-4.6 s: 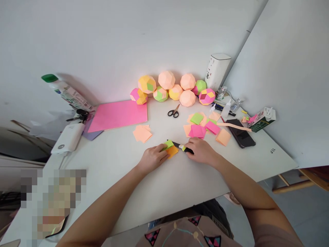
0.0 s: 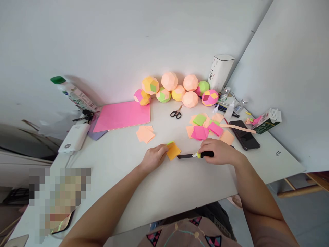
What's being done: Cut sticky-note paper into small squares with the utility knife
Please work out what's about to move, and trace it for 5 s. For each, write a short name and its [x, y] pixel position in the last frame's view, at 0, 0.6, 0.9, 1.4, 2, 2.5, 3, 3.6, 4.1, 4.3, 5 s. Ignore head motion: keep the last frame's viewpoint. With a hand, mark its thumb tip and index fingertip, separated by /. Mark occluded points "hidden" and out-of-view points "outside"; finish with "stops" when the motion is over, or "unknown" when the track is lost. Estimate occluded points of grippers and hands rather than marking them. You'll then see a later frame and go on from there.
black and yellow utility knife: [205, 154] [204, 154] [204, 153] [204, 153] [204, 153] [204, 153] [205, 153] [204, 152] [206, 148] [208, 147] [205, 151]
green sticky-note paper: [171, 144] [171, 144] [170, 144] [170, 144] [170, 143] [170, 145] [135, 128] [131, 136] stops
left hand: [163, 151]/[166, 152] [169, 155]/[170, 151] [173, 159]/[170, 151] [170, 155]/[168, 152] [169, 153]/[168, 152] [164, 149]/[166, 145] [129, 135]/[133, 130] [158, 144]/[161, 139] [175, 153]/[176, 148] [175, 153]/[175, 149] [163, 147]/[163, 146]
right hand: [207, 155]/[198, 157] [207, 156]/[197, 156] [206, 154]/[197, 154] [206, 154]/[197, 154] [206, 153]/[196, 153] [207, 154]/[198, 154] [208, 154]/[198, 154] [207, 154]/[198, 154] [205, 152]/[200, 150] [206, 151]/[201, 149] [207, 154]/[198, 153]

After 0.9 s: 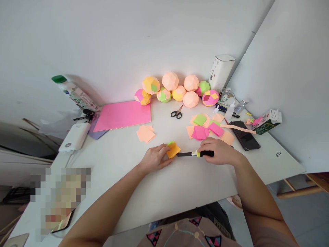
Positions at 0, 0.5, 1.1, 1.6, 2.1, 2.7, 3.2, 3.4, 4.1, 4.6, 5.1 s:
black and yellow utility knife: [204, 154] [204, 153] [204, 153] [204, 153] [205, 153] [205, 152] [206, 149] [208, 148] [205, 151] [205, 152] [207, 155]
green sticky-note paper: [171, 144] [171, 144] [171, 143] [170, 145] [135, 128] [131, 136] stops
left hand: [173, 159]/[170, 151] [170, 155]/[168, 152] [169, 153]/[168, 152] [164, 149]/[167, 145] [129, 135]/[133, 130] [158, 144]/[161, 139] [175, 153]/[176, 148] [175, 153]/[175, 149] [163, 147]/[163, 146] [159, 149]/[164, 146] [167, 155]/[175, 148]
right hand: [207, 155]/[197, 154] [206, 154]/[197, 154] [206, 153]/[197, 153] [207, 154]/[198, 154] [208, 154]/[199, 155] [207, 154]/[198, 154] [205, 153]/[200, 150] [206, 151]/[201, 149] [207, 154]/[198, 153] stops

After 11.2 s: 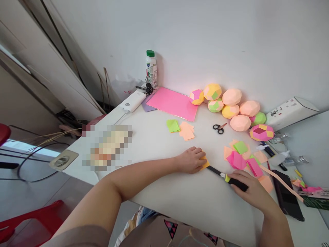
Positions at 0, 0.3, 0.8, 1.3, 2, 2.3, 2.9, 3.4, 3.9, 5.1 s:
black and yellow utility knife: [234, 181] [234, 182] [232, 183] [233, 184] [232, 184] [232, 184] [230, 185] [229, 187] [229, 188] [231, 185]
left hand: [202, 166]/[203, 164] [203, 168]/[204, 163] [203, 181]/[206, 163] [205, 185]/[203, 164] [205, 188]/[206, 164] [204, 178]/[201, 163] [199, 174]/[204, 167] [195, 169]/[197, 167] [203, 198]/[206, 176] unknown
right hand: [231, 183]/[227, 176] [231, 183]/[226, 176] [231, 183]/[225, 176] [233, 185]/[226, 177] [232, 185]/[225, 177] [232, 185]/[225, 177] [231, 186]/[223, 179] [231, 188]/[222, 180] [230, 189]/[222, 181] [233, 186]/[224, 180]

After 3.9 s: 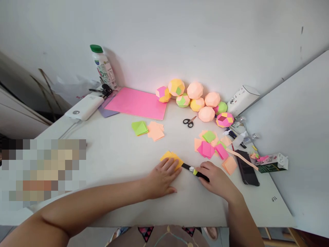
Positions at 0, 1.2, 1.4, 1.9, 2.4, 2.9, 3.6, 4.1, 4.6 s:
black and yellow utility knife: [200, 175] [202, 173] [204, 172] [200, 169] [196, 167] [198, 167] [200, 170] [206, 165] [221, 162]
yellow-orange sticky-note paper: [172, 159] [173, 158] [174, 158] [174, 159] [175, 158] [176, 159] [175, 160] [150, 125] [146, 127]
right hand: [201, 176]/[194, 171] [204, 173]/[196, 169] [204, 172]/[196, 168] [202, 170]/[195, 165] [195, 166]/[190, 161] [199, 167]/[192, 162] [203, 171]/[194, 168] [209, 166]/[201, 162] [224, 156]/[222, 149]

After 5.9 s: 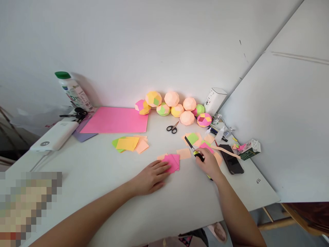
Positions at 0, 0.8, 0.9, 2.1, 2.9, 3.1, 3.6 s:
black and yellow utility knife: [198, 156] [195, 158] [191, 159] [195, 161] stops
stack of pink sticky notes: [172, 163] [174, 173] [173, 174] [172, 175] [169, 177] [167, 178] [168, 179]
single pink sticky note: [206, 148] [206, 148] [206, 148] [210, 146] [168, 171] stops
peach sticky note: [161, 158] [167, 162] [167, 163] [165, 163] [164, 163] [166, 163] [163, 166]
left hand: [164, 182]/[171, 175] [164, 187]/[173, 179] [164, 187]/[171, 183] [164, 182]/[171, 180] [166, 177]/[157, 169] [167, 179]/[160, 170] [166, 180]/[162, 167]
right hand: [198, 157]/[195, 152] [194, 159]/[189, 154] [191, 161]/[187, 156] [212, 146]/[211, 149] [172, 178]/[174, 170] [172, 177]/[170, 168] [170, 178]/[170, 170]

